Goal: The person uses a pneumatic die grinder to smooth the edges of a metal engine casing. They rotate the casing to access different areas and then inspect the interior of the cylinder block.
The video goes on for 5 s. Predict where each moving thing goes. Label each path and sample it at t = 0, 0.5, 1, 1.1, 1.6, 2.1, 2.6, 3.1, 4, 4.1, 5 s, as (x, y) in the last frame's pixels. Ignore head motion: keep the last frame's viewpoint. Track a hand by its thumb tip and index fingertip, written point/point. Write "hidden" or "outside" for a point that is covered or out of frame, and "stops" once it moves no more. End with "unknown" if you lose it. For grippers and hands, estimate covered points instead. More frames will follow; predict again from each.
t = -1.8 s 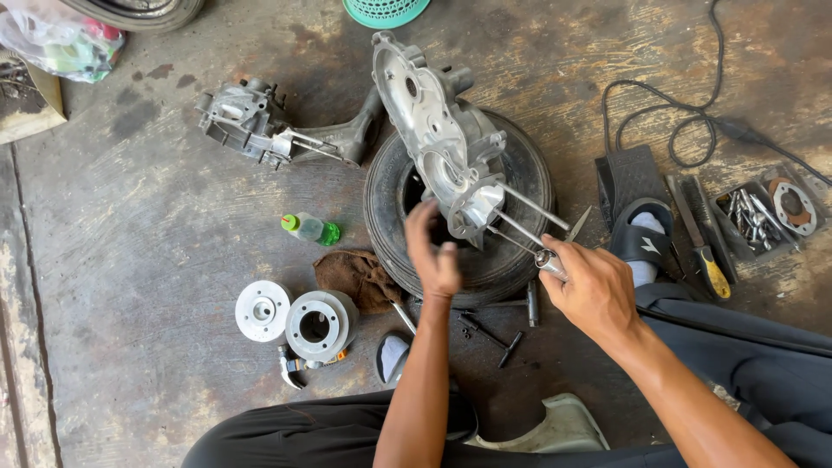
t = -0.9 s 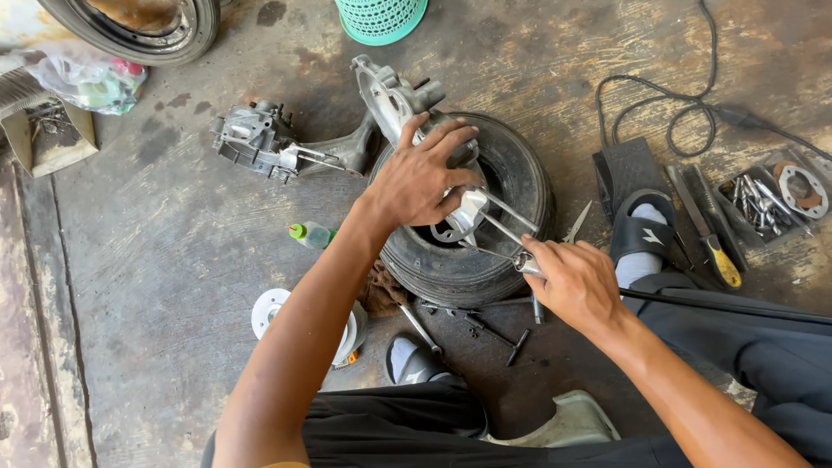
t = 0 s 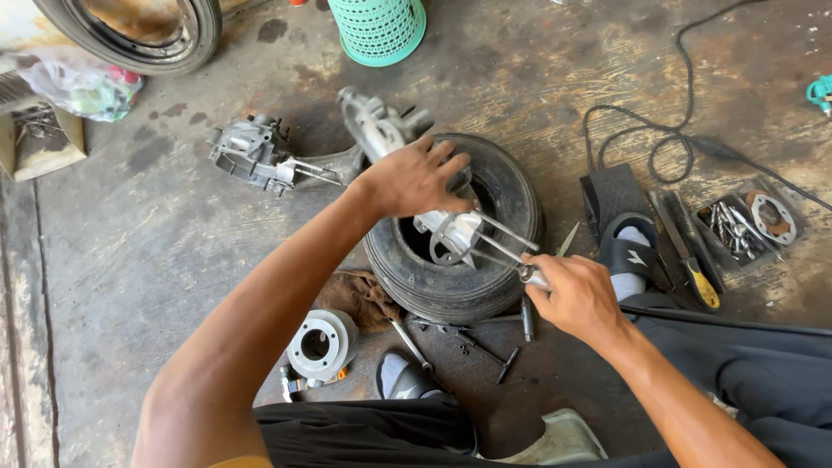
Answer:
silver engine casing half with two long studs: (406, 166) (363, 221) (365, 205) (367, 205) (370, 202) (369, 203) (380, 207) (381, 211) (377, 223) (378, 236) (419, 268)
silver die grinder with black hose: (549, 281) (564, 249) (564, 246) (564, 246) (575, 261) (566, 257) (564, 248) (564, 250) (566, 254) (567, 256) (574, 227)
ring-shaped metal gasket plate: (454, 238) (454, 252) (459, 244) (461, 243) (463, 242) (462, 242) (465, 242) (464, 243) (469, 249) (470, 255) (478, 256)
left hand: (455, 188)/(468, 197) (429, 225)/(450, 218) (439, 214)/(457, 209) (436, 214)/(459, 208) (440, 216)/(461, 205) (422, 242)/(465, 211) (438, 244)/(463, 242) (425, 264)/(439, 257) (472, 223)/(491, 219) (474, 218)/(487, 224) (447, 214)/(452, 203)
right hand: (531, 278)/(530, 264) (546, 240)/(544, 233) (546, 241)/(544, 229) (543, 238)/(544, 225) (557, 262)/(551, 240) (554, 254)/(532, 218) (548, 247)/(535, 215) (550, 248)/(537, 216) (551, 255)/(538, 227) (550, 258)/(539, 234) (550, 226)/(523, 188)

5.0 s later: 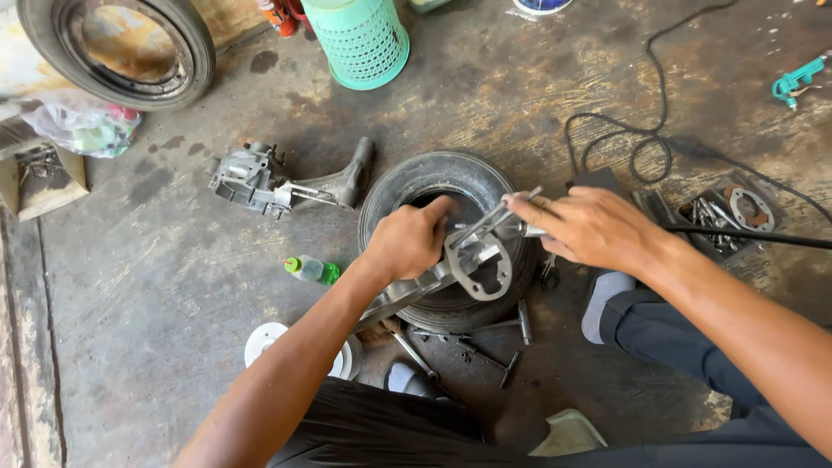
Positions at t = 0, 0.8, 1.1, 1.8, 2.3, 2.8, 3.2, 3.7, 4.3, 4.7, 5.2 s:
silver engine casing half with two long studs: (422, 279) (435, 290) (450, 300) (443, 301) (445, 302) (444, 300) (442, 299) (453, 294) (391, 251) (428, 217) (443, 210)
silver die grinder with black hose: (566, 230) (622, 228) (622, 211) (645, 186) (635, 208) (608, 181) (609, 186) (637, 189) (696, 188) (680, 204) (651, 210)
ring-shaped metal gasket plate: (477, 264) (488, 242) (489, 234) (488, 252) (484, 249) (488, 251) (489, 248) (482, 248) (445, 270) (448, 261) (452, 246)
left hand: (444, 225)/(449, 216) (452, 222)/(449, 208) (450, 228)/(455, 214) (447, 240)/(450, 207) (445, 230)/(457, 209) (457, 230)/(472, 213) (484, 219)/(463, 196) (479, 316)/(405, 260) (383, 240)/(422, 218) (430, 201)/(455, 191) (461, 182)/(474, 167)
right hand: (544, 231)/(514, 197) (612, 242)/(615, 213) (617, 202)/(627, 197) (603, 209)/(635, 167) (594, 229)/(626, 191) (573, 202)/(589, 174) (571, 205)/(591, 177) (605, 201)/(615, 189) (666, 196)/(672, 185) (657, 203)/(653, 209) (625, 213)/(637, 201)

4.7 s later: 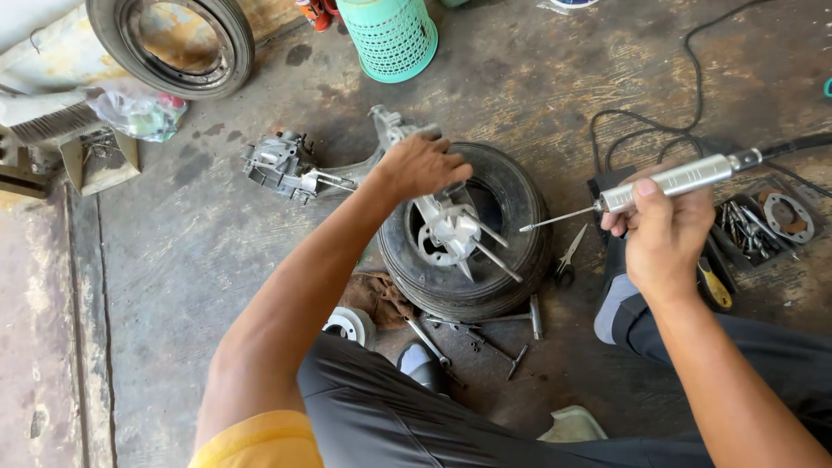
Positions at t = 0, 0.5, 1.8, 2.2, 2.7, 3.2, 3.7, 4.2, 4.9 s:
silver engine casing half with two long studs: (429, 192) (445, 186) (432, 178) (436, 178) (440, 180) (438, 179) (435, 185) (434, 178) (434, 176)
silver die grinder with black hose: (668, 183) (638, 190) (504, 242) (498, 256) (532, 301) (515, 289) (509, 289) (505, 295) (504, 304)
ring-shaped metal gasket plate: (446, 237) (452, 223) (452, 233) (458, 235) (463, 234) (455, 232) stops
left hand: (432, 177)/(456, 168) (465, 159)/(477, 144) (474, 258)/(446, 227) (478, 266)/(446, 236) (482, 266)/(449, 233) (484, 268)/(447, 232) (428, 256)/(429, 246) (447, 260)/(443, 255) (450, 263)/(440, 271)
right hand: (644, 182)/(640, 188) (611, 192)/(625, 180) (476, 247)/(486, 222) (479, 260)/(485, 233) (512, 308)/(518, 275) (499, 289)/(496, 264) (494, 291)/(494, 267) (490, 296)/(488, 270) (493, 311)/(487, 276)

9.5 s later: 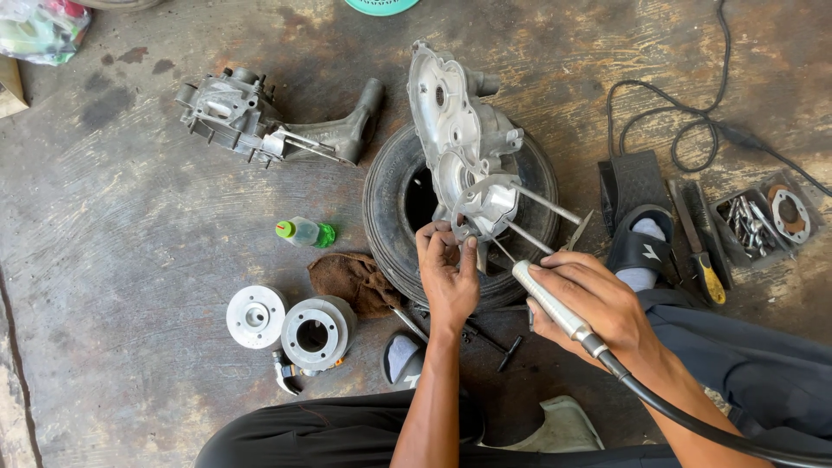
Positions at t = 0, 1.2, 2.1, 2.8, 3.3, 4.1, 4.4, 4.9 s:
silver engine casing half with two long studs: (459, 137) (458, 138) (457, 139) (443, 145) (444, 137) (443, 132) (438, 126) (451, 114)
silver die grinder with black hose: (551, 300) (553, 296) (596, 299) (605, 229) (601, 234) (603, 224) (608, 225) (617, 226)
ring-shaped metal gasket plate: (482, 208) (476, 206) (471, 200) (455, 196) (454, 192) (458, 186) (469, 198) (477, 177)
left hand: (469, 238)/(463, 246) (474, 238)/(462, 242) (491, 247)/(468, 206) (474, 245)/(454, 203) (470, 244)/(453, 205) (474, 235)/(455, 196) (476, 227)/(453, 187) (483, 222)/(461, 178)
right hand: (533, 301)/(529, 269) (533, 296)/(535, 266) (584, 306)/(575, 277) (608, 218)/(607, 231) (612, 226)/(606, 239) (601, 211)/(587, 231) (475, 182)/(476, 136) (496, 125)/(485, 122)

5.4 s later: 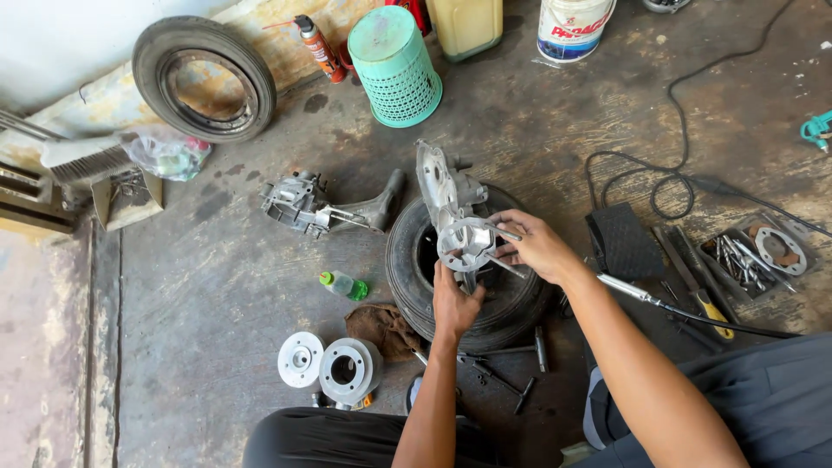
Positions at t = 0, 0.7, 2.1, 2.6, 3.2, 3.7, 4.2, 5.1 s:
silver engine casing half with two long studs: (451, 203) (450, 201) (444, 206) (443, 206) (442, 204) (441, 206) (442, 206) (447, 186)
ring-shaped metal gasket plate: (467, 244) (464, 243) (475, 251) (476, 254) (481, 258) (500, 255) (534, 190) (515, 186)
left hand: (482, 286)/(460, 251) (479, 284)/(458, 251) (473, 285)/(453, 252) (476, 279)/(451, 254) (475, 279)/(448, 252) (468, 284)/(448, 251) (469, 285)/(451, 250) (460, 269)/(453, 236)
right hand: (498, 227)/(491, 218) (495, 244)/(492, 234) (508, 253)/(506, 244) (504, 259)/(498, 256) (514, 264)/(510, 260) (528, 259)/(521, 255) (552, 210)/(549, 208) (546, 197)/(540, 195)

